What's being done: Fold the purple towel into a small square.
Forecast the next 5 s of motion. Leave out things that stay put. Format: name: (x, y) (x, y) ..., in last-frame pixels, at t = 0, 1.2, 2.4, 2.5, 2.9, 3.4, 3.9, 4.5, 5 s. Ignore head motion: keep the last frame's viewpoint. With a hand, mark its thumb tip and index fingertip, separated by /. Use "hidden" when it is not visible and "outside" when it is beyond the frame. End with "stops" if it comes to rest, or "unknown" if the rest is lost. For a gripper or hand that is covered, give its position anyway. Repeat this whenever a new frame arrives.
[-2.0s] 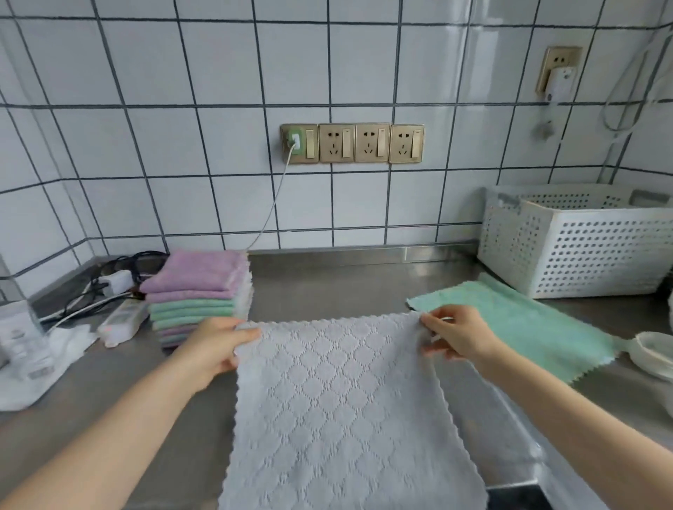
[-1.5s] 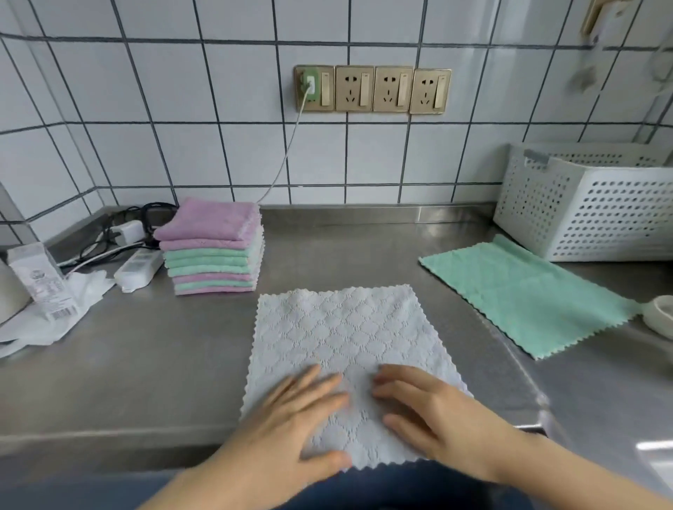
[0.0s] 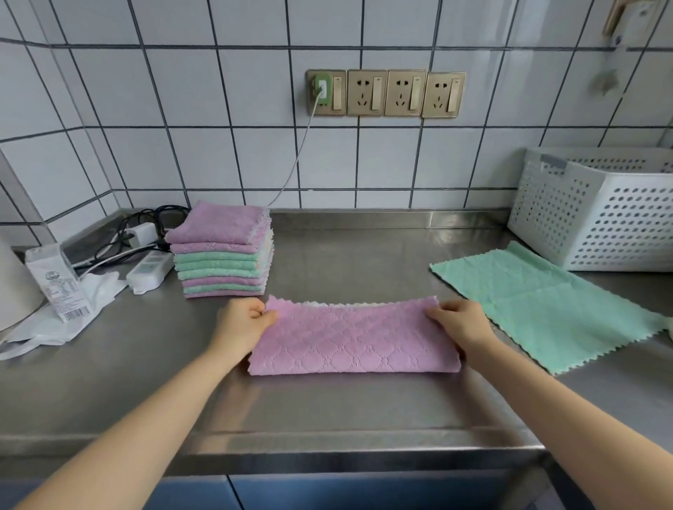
purple towel with gray reverse side: (354, 339) (355, 335) (367, 370) (362, 368) (363, 399) (346, 339) (340, 341) (331, 344) (341, 345)
left hand: (275, 314)/(258, 329) (360, 416)/(351, 345) (333, 371)/(385, 364) (343, 374)/(380, 363) (323, 418)/(340, 384) (305, 339)/(292, 362) (299, 328)/(294, 342) (334, 352)/(334, 326) (325, 355)/(309, 312)
right hand: (428, 314)/(435, 324) (392, 379)/(376, 366) (443, 378)/(428, 360) (436, 381)/(422, 344) (411, 409)/(393, 394) (376, 322)/(393, 340) (378, 308)/(376, 314) (346, 329)/(338, 325) (368, 349)/(378, 313)

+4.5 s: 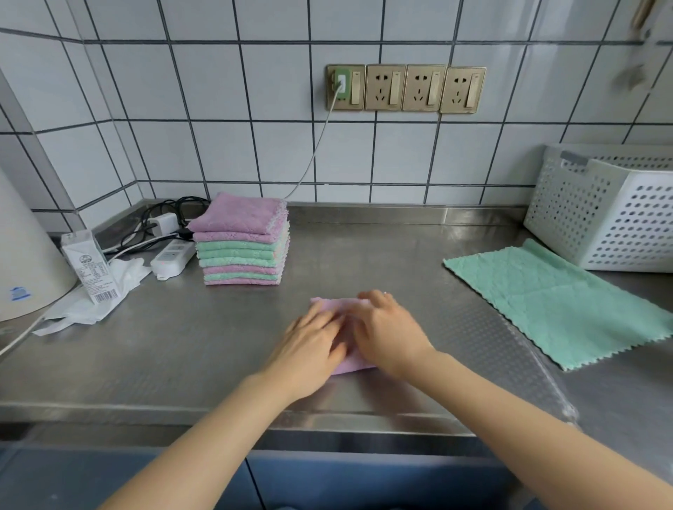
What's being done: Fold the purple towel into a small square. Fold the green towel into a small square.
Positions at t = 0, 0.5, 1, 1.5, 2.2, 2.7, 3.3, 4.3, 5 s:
purple towel with gray reverse side: (345, 332) (355, 333) (356, 332) (253, 172) (240, 208) (252, 206) (240, 207) stops
green towel with pink reverse side: (553, 299) (553, 299) (553, 299) (553, 299) (553, 299) (553, 299) (553, 299) (578, 286) (381, 345)
left hand: (348, 340)/(348, 315) (339, 343)/(324, 302) (328, 328)/(306, 282) (221, 158)/(213, 140) (218, 208)/(218, 193) (230, 206)/(238, 202) (494, 324)/(501, 311) (468, 260)/(479, 257) (303, 221)/(305, 232)
right hand: (360, 318)/(352, 315) (381, 337)/(391, 305) (375, 327)/(380, 295) (278, 173)/(280, 154) (261, 210)/(268, 197) (316, 226)/(315, 217) (547, 352)/(550, 348) (670, 237)/(667, 232) (513, 220)/(507, 240)

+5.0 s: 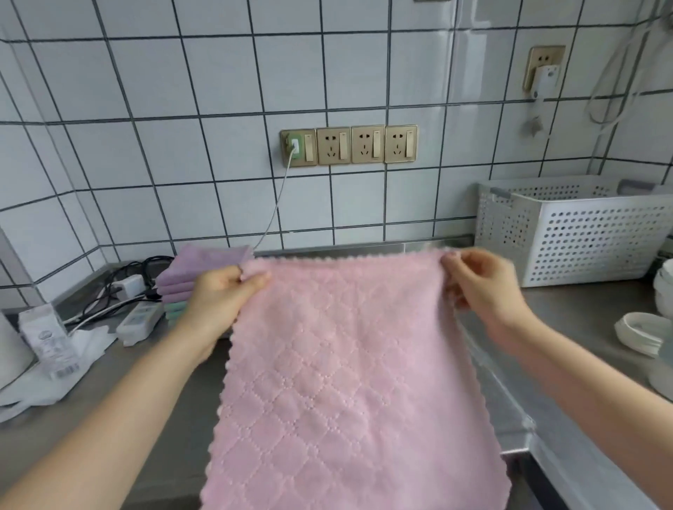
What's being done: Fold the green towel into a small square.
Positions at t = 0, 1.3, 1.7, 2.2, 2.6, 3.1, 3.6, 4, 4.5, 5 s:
green towel with pink reverse side: (352, 384) (330, 357) (332, 345) (335, 349) (338, 363) (337, 365) (344, 363) (335, 351) (337, 348) (343, 367)
left hand: (266, 275)/(268, 285) (326, 388)/(331, 356) (321, 395)/(318, 401) (247, 407)/(266, 398) (256, 359)/(254, 369) (266, 326)/(258, 338) (267, 319)/(261, 325) (343, 372)/(338, 345) (291, 391)/(274, 360) (351, 405)/(382, 375)
right hand: (448, 256)/(447, 273) (362, 371)/(359, 365) (339, 396)/(364, 394) (428, 394)/(425, 395) (434, 353)/(438, 364) (405, 321)/(404, 332) (402, 317)/(409, 326) (369, 356)/(358, 344) (423, 378)/(417, 372) (395, 415)/(399, 424)

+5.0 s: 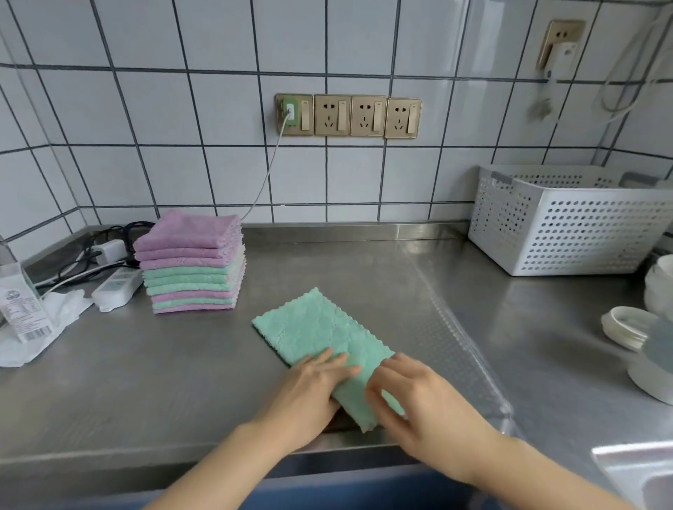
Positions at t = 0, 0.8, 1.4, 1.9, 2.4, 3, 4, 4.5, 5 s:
green towel with pink reverse side: (328, 345) (329, 396) (321, 344) (324, 344) (323, 345) (319, 334) (183, 220) (188, 224) (195, 219)
left hand: (331, 383)/(364, 354) (264, 416)/(302, 391) (287, 343)/(278, 357) (309, 342)/(306, 320) (295, 353)/(287, 312) (299, 335)/(286, 291) (151, 224)/(152, 208) (158, 223)/(170, 214) (160, 234)/(171, 225)
right hand: (374, 395)/(377, 404) (380, 402)/(354, 389) (362, 329)/(370, 351) (355, 326)/(354, 314) (357, 351)/(363, 320) (355, 350)/(355, 308) (220, 224)/(214, 204) (221, 225)/(223, 217) (229, 229)/(229, 224)

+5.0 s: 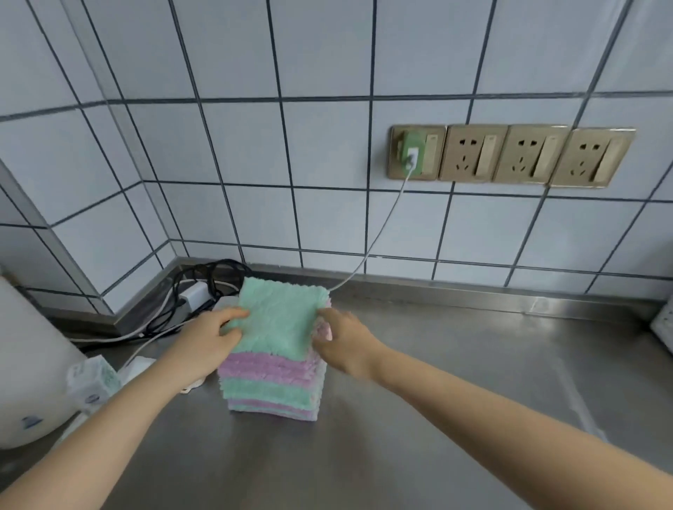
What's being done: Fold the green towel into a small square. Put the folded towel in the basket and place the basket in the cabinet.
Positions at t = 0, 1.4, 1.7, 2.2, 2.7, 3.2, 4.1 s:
white perforated plastic basket: hidden outside outside outside (594, 376) (558, 379) (586, 376)
left hand: (238, 329)/(251, 309) outside outside (666, 278)/outside (487, 317)/(491, 325) (448, 332)/(458, 317) (246, 322)/(240, 318)
right hand: (319, 337)/(318, 316) outside outside outside outside outside (291, 314)/(325, 343)

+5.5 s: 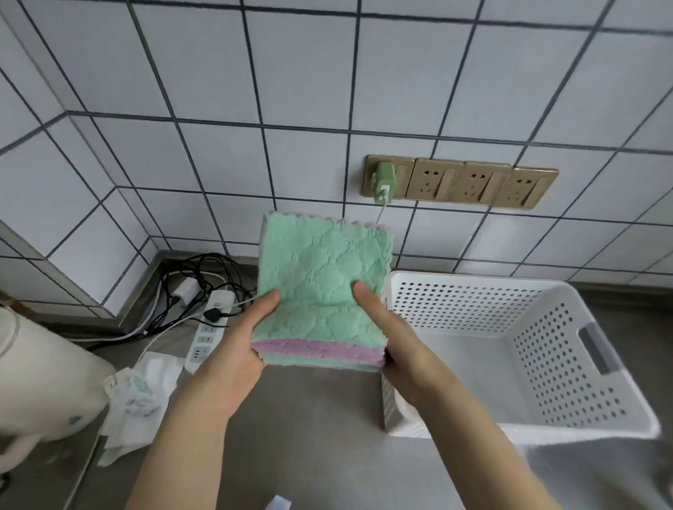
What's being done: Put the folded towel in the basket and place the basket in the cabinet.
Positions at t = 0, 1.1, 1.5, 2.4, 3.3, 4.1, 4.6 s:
purple towel with gray reverse side: (319, 344) (446, 370) (445, 368) (457, 366) (373, 433) outside outside
green towel with pink reverse side: (322, 279) (435, 334) (432, 335) (454, 329) (364, 383) (152, 466) outside
stack of folded purple and green towels: (319, 354) (437, 383) (439, 378) (459, 374) (376, 443) outside outside
white perforated plastic basket: (500, 358) (500, 358) (500, 358) (485, 356) (414, 403) (223, 478) outside
right hand: (356, 292)/(331, 296) (466, 361)/(443, 361) (470, 351)/(454, 351) (609, 340)/(605, 322) (526, 352)/(533, 370) (334, 389)/(342, 401) (231, 392)/(247, 407)

